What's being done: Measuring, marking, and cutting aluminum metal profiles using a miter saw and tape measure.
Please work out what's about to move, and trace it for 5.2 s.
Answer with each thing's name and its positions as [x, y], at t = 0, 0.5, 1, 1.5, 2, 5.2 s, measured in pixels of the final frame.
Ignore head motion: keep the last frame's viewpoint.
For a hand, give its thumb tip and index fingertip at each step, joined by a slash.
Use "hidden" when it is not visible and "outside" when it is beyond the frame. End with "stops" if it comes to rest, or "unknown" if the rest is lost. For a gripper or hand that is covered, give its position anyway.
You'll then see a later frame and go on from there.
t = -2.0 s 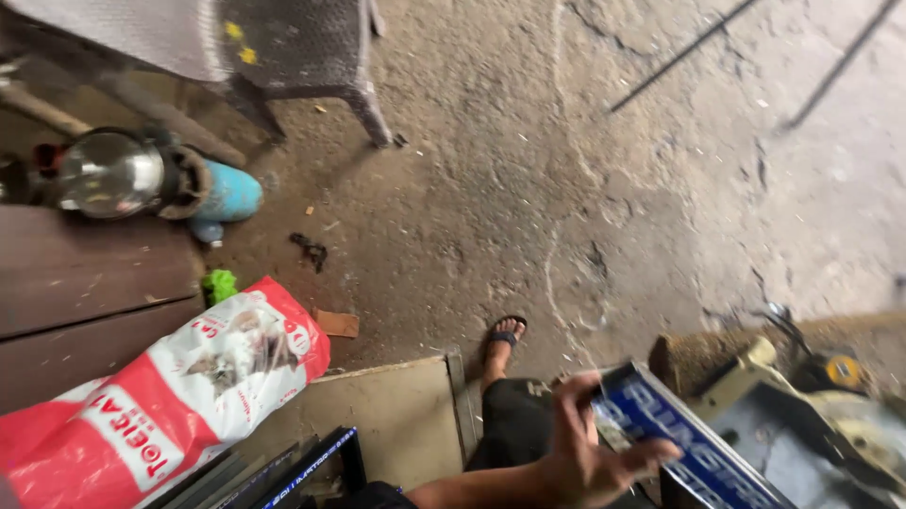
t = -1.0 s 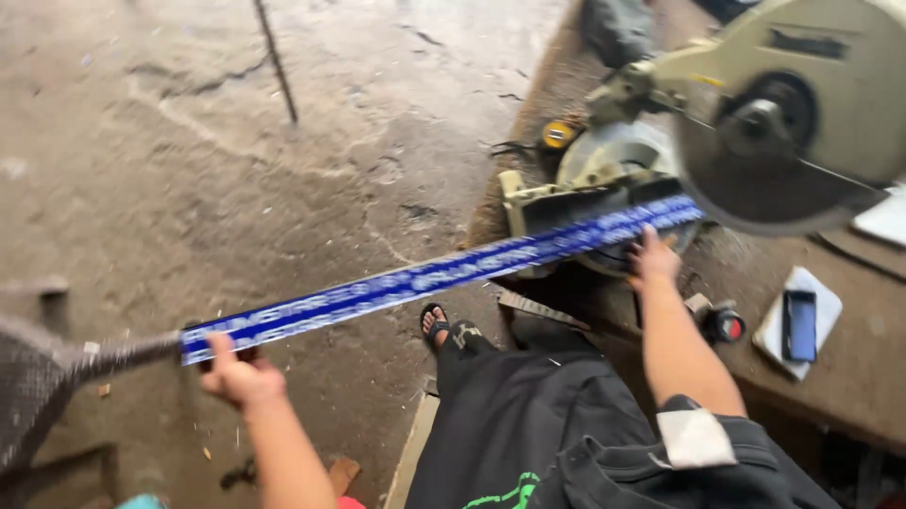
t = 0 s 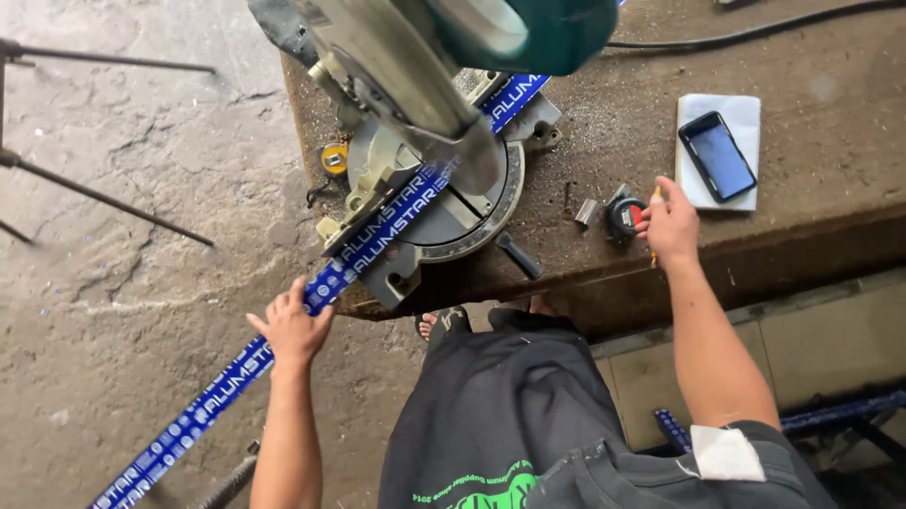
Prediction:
long aluminum profile with blue ALUMSTAR film: [371, 240] [430, 177] [430, 177] [430, 177] [430, 177] [327, 290]
black and red tape measure: [627, 216] [627, 216] [638, 222] [649, 227] [634, 288] hidden
yellow pencil: [655, 223] [636, 164] stops
left hand: [338, 309]/[306, 280] [574, 278]/[571, 264] [658, 245]/[634, 225] [660, 250]/[650, 206] [621, 289]/[609, 270] [155, 445]/[174, 463]
right hand: [654, 198]/[656, 180] [599, 183]/[589, 169] [585, 196]/[587, 188] [708, 202]/[693, 194] [656, 276]/[641, 248] unknown

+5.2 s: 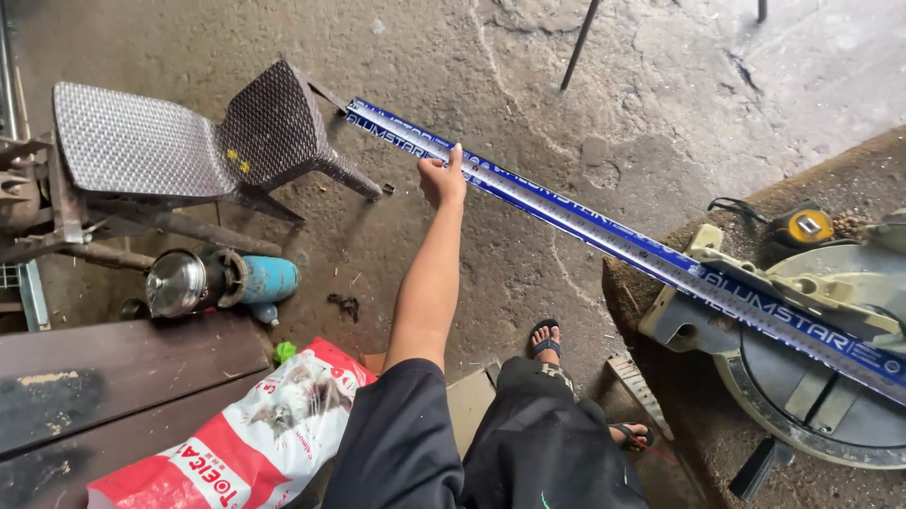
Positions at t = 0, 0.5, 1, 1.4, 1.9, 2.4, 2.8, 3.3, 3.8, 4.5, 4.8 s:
long aluminum profile with blue ALUMSTAR film: [630, 247] [632, 250] [679, 282] [664, 273] [698, 278] [708, 297] [790, 344] [879, 377] [815, 358] [750, 330] [748, 332]
left hand: [458, 146]/[440, 164] [534, 191]/[525, 176] [586, 256]/[622, 234] [541, 226]/[573, 202] [672, 316]/[703, 315] [777, 357]/[825, 355] [768, 353]/[814, 357] [778, 361]/[793, 354] [780, 349]/[818, 353] [758, 328]/[735, 315] [769, 337]/[721, 313]

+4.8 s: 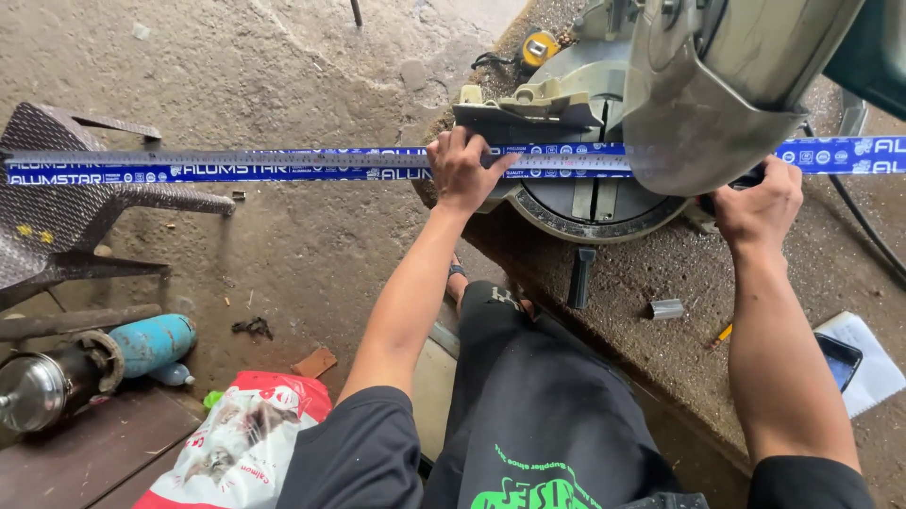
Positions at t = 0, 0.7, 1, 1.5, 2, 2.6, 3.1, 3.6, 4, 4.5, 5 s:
black and red tape measure: [745, 178] [733, 193] [726, 198] [726, 198] [726, 198] hidden hidden hidden hidden hidden hidden
left hand: [520, 156]/[484, 156] [526, 158]/[501, 153] stops
right hand: [716, 168]/[748, 169] [702, 175]/[746, 166] [735, 205]/[714, 204] [659, 203]/[651, 207] [589, 189]/[592, 171] [591, 177]/[592, 171] [586, 172]/[585, 166] [582, 173]/[582, 166] [579, 173]/[578, 168] [578, 173]/[577, 167] [571, 175]/[569, 168]

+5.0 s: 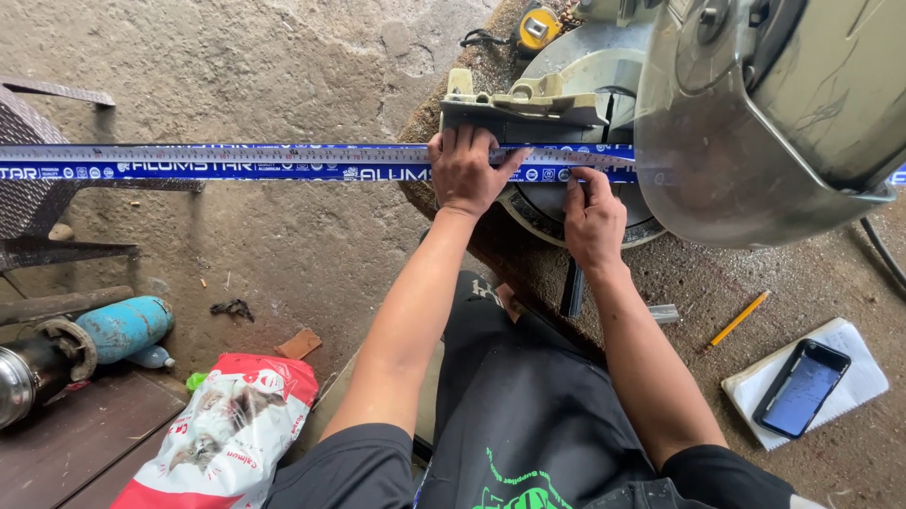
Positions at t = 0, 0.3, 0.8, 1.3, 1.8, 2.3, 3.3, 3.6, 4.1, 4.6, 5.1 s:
long aluminum profile with blue ALUMSTAR film: [510, 164] [505, 164] [503, 162] [500, 163] [497, 163] [492, 164] [491, 165] [491, 163] [495, 162] [505, 163] [573, 165]
small dark metal scribe: [572, 174] [571, 174] [564, 175] [562, 174] [563, 173] [566, 172] [563, 171] [563, 171] [597, 207] [630, 241] [661, 273]
left hand: [527, 152]/[492, 150] [526, 151]/[491, 150] [526, 152]/[490, 151] [527, 151]/[490, 150] [527, 152]/[490, 153] [526, 152]/[488, 152] [524, 151]/[487, 152] [524, 152]/[486, 152] [523, 150]/[488, 150] [525, 154]/[490, 150] [492, 194]/[488, 159]
right hand: [571, 182]/[570, 174] [572, 181]/[569, 172] [565, 182]/[563, 175] [562, 182]/[559, 175] [562, 181]/[559, 174] [560, 176]/[555, 171] [562, 178]/[557, 172] [561, 178]/[556, 171] [557, 175]/[553, 172] [667, 253]/[679, 240] [707, 216]/[757, 180]

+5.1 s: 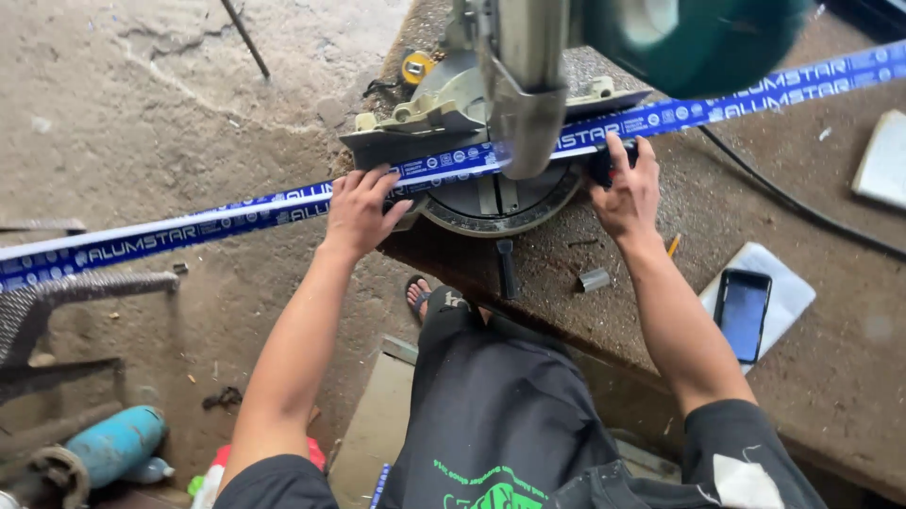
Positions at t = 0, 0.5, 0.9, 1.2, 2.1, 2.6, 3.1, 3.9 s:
long aluminum profile with blue ALUMSTAR film: [467, 163] [402, 179] [383, 185] [386, 173] [433, 154] [415, 153] [394, 155] [412, 153]
black and red tape measure: [609, 163] [622, 259] [604, 311] [627, 336] [593, 306] [650, 273] [653, 222] [663, 224]
left hand: [407, 203]/[396, 175] [318, 216]/[309, 182] [319, 230]/[315, 178] [313, 203]/[289, 172] [376, 183]/[348, 150] [378, 177]/[347, 145] stops
right hand: [590, 176]/[612, 135] [600, 278]/[626, 245] [587, 336]/[606, 300] [613, 363]/[625, 323] [579, 332]/[587, 294] [640, 298]/[644, 262] [635, 230]/[666, 207] [652, 229]/[682, 205]

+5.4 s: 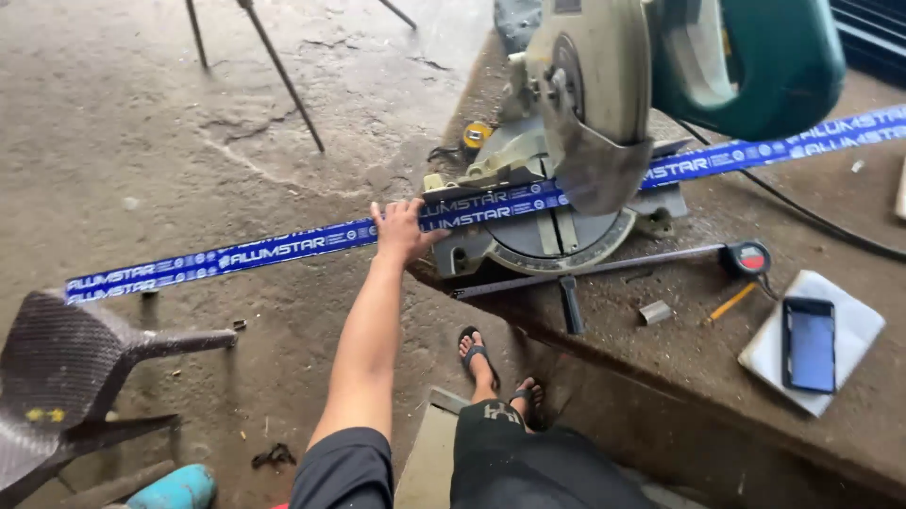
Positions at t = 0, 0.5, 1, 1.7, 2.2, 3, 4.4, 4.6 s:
long aluminum profile with blue ALUMSTAR film: [488, 206] [499, 213] [482, 206] [471, 209] [466, 208] [460, 212] stops
miter saw with teal handle: [602, 113] [602, 113] [602, 113] [590, 167] [580, 169] [575, 180] stops

